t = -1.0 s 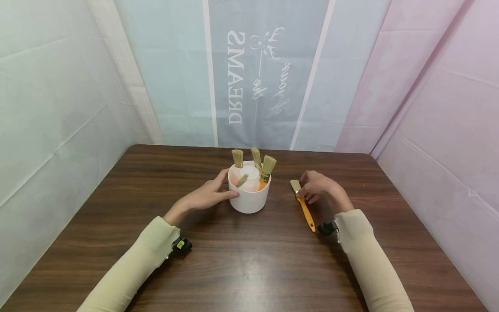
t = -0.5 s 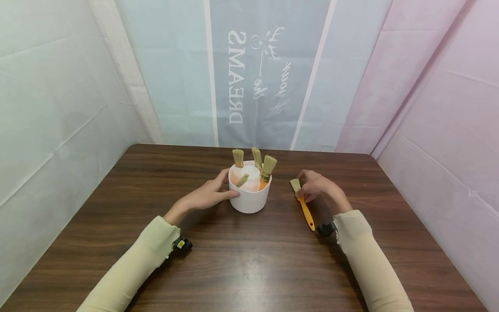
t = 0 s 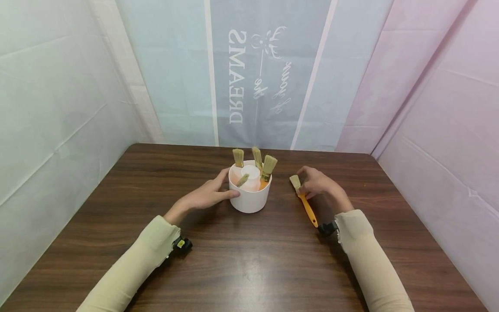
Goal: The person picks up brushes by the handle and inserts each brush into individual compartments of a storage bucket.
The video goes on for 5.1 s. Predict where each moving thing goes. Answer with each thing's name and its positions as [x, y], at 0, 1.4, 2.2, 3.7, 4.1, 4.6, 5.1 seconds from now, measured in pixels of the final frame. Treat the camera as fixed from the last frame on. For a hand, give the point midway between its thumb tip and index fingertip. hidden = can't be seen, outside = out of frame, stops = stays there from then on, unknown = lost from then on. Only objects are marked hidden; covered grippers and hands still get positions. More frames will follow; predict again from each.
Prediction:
paintbrush with orange handle: [303, 199] [303, 186] [301, 178] [295, 169] [294, 167] [290, 166] [286, 160]
right hand: [301, 183] [301, 167] [300, 158] [299, 147] [299, 145] [296, 142] [295, 136]

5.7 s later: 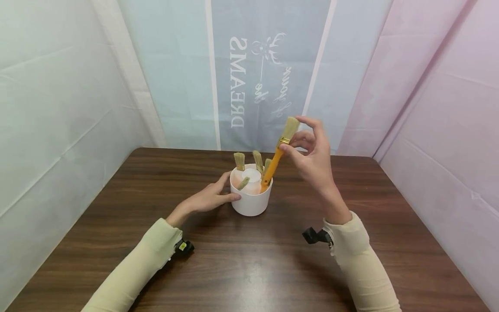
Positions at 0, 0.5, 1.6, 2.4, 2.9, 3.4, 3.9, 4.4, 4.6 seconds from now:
paintbrush with orange handle: [278, 153] [270, 155] [263, 159] [262, 161] [262, 161] [260, 162] stops
right hand: [292, 131] [284, 136] [274, 142] [271, 144] [269, 146] [267, 147] stops

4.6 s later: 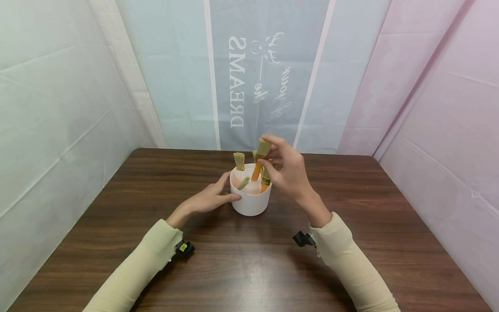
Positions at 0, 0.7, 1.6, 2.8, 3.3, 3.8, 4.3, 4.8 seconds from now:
paintbrush with orange handle: [259, 165] [258, 166] [257, 168] [255, 170] [255, 172] [255, 174] stops
right hand: [265, 149] [261, 151] [260, 152] [259, 155] [258, 157] [257, 159] stops

